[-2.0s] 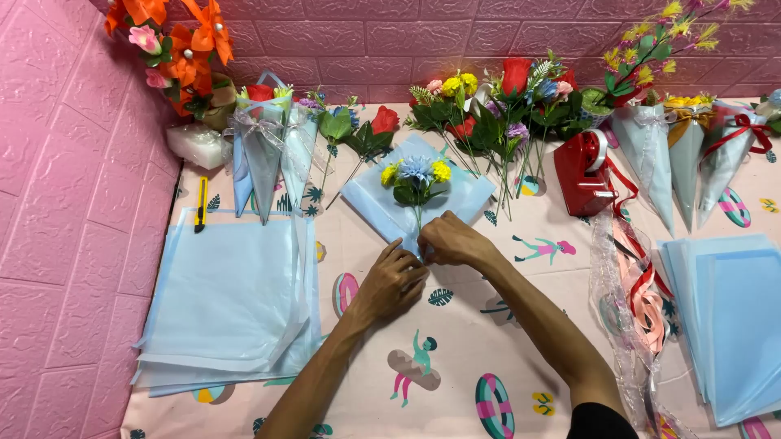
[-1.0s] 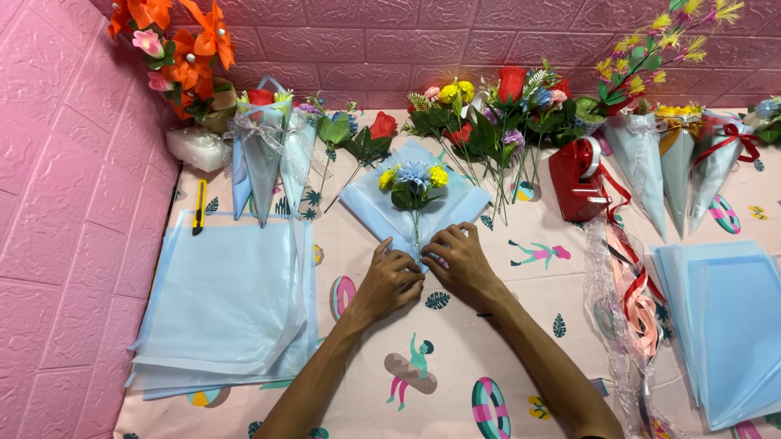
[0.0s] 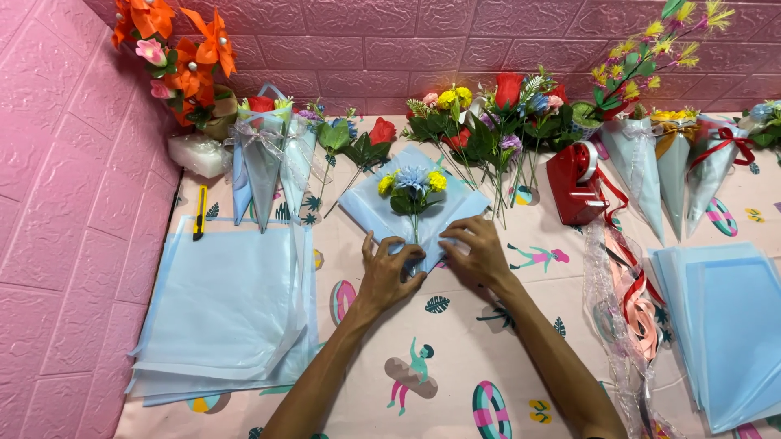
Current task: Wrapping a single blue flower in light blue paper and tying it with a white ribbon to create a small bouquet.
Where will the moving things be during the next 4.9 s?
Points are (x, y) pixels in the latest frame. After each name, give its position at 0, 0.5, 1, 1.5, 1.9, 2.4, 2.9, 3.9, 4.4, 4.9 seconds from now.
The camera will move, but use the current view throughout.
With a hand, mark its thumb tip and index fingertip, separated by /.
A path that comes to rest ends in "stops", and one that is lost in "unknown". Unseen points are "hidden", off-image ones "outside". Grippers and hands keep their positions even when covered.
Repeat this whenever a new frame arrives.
strip of clear tape: hidden hidden hidden hidden hidden hidden hidden hidden (598, 206) (634, 207)
right hand: (440, 241)/(442, 236) (437, 243)/(440, 236) (436, 241)/(438, 234) (437, 242)/(438, 235) (446, 235)/(453, 221) (443, 236)/(444, 229) (429, 255)/(427, 250) (598, 193)/(597, 198) (604, 205)/(599, 215) (632, 201)/(630, 204)

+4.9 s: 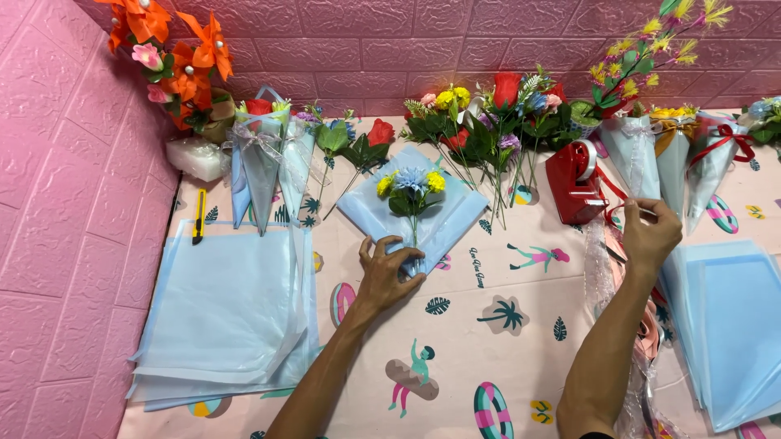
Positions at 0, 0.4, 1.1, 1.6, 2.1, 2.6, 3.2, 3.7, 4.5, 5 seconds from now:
strip of clear tape: (635, 206) (467, 208) (412, 243) (412, 245) (413, 248) (414, 249) hidden hidden hidden hidden
left hand: (425, 276)/(422, 255) (426, 276)/(422, 250) (412, 248)/(413, 239) (413, 250)/(414, 254) (413, 253)/(414, 258) (414, 255)/(414, 257) (428, 273)/(425, 253) (422, 273)/(423, 268) stops
right hand: (633, 200)/(631, 203) (461, 224)/(463, 211) (431, 240)/(411, 235) (419, 249)/(410, 239) (417, 248)/(415, 242) (416, 243)/(417, 241) (448, 212)/(451, 205) (446, 218)/(447, 215) (446, 228)/(444, 225) (442, 233)/(445, 226)

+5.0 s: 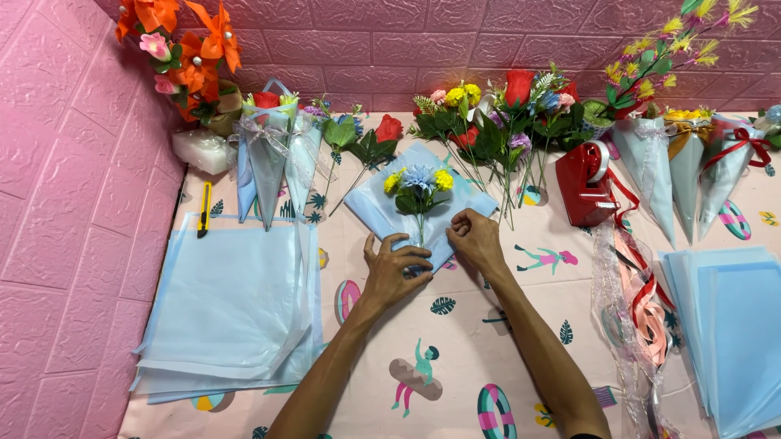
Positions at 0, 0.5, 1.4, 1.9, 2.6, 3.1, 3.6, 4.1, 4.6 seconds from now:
left hand: (430, 274)/(430, 268) (430, 275)/(430, 269) (430, 275)/(430, 270) (428, 276)/(428, 271) (428, 275)/(428, 271) (430, 275)/(428, 271) (429, 275)/(429, 269) (430, 276)/(430, 270) (400, 245)/(399, 241)
right hand: (450, 233)/(453, 226) (450, 233)/(456, 226) (450, 232)/(459, 225) (464, 217)/(462, 212) (458, 236)/(446, 234) (453, 236)/(447, 236) (460, 237)/(449, 236) (483, 220)/(481, 222) (616, 198)/(610, 199)

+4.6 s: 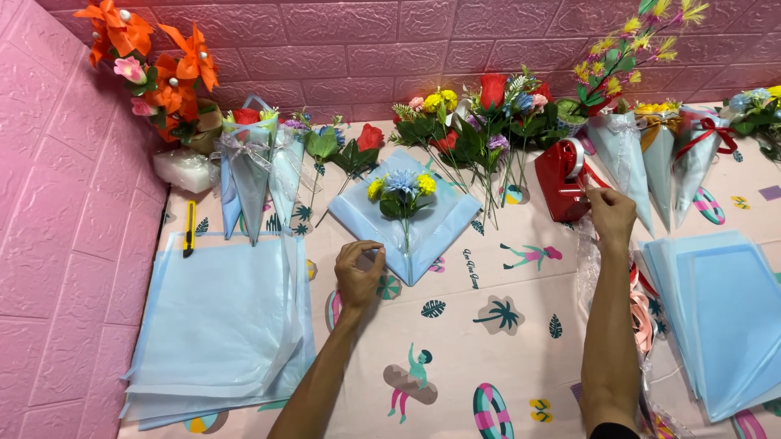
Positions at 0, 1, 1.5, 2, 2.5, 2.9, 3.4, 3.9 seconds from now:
strip of clear tape: (582, 188) (612, 171) (398, 239) (400, 243) (403, 255) (404, 256) hidden hidden
left hand: (383, 251)/(382, 247) (379, 245)/(381, 247) (403, 255)/(395, 232) (401, 259)/(395, 236) (400, 260)/(395, 250) (406, 259)/(399, 249) (414, 277)/(412, 264) (413, 282)/(412, 263)
right hand: (590, 191)/(584, 193) (611, 171)/(609, 166) (432, 241)/(399, 238) (421, 249)/(403, 239) (407, 262)/(408, 229) (428, 233)/(433, 217) (410, 262)/(413, 219) (419, 261)/(414, 225)

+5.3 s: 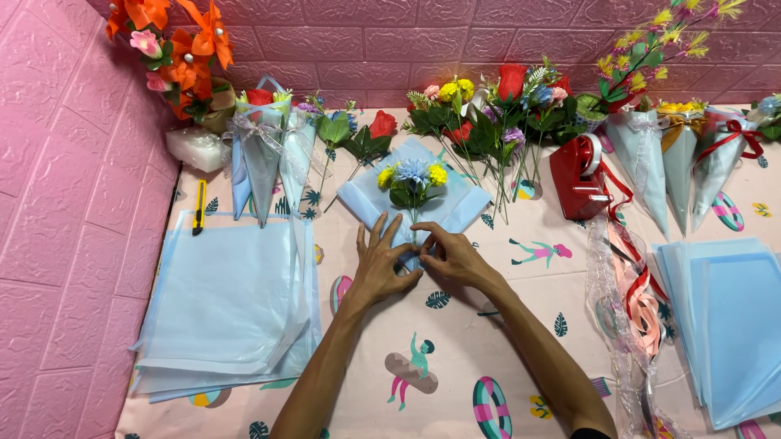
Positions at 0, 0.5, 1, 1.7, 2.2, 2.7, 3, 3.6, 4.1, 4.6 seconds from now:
left hand: (422, 272)/(417, 252) (421, 274)/(414, 233) (421, 275)/(411, 232) (372, 233)/(350, 212) (373, 218)/(340, 202) (407, 251)/(387, 222) (414, 268)/(392, 221) (412, 265)/(393, 220) (407, 267)/(398, 226) (410, 265)/(413, 253)
right hand: (425, 259)/(412, 228) (421, 259)/(412, 228) (432, 239)/(434, 222) (422, 256)/(415, 252) (418, 255)/(412, 245) (421, 250)/(409, 228) (421, 249)/(408, 230) (421, 257)/(411, 253) (420, 260)/(410, 255) (425, 268)/(415, 263)

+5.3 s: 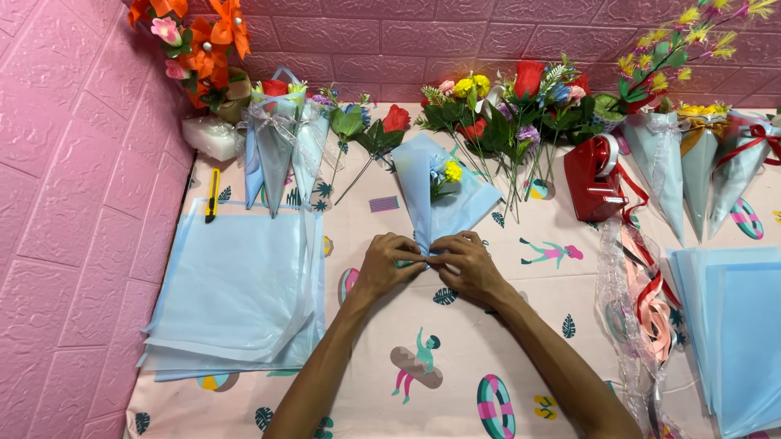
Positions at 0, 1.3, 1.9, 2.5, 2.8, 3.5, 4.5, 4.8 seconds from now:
right hand: (436, 264)/(429, 263) (415, 157)/(415, 158) (418, 163)/(421, 160) (413, 165)/(409, 155) (419, 159)/(414, 141) (362, 214)/(341, 202) (435, 247)/(425, 248) (443, 240)/(432, 234)

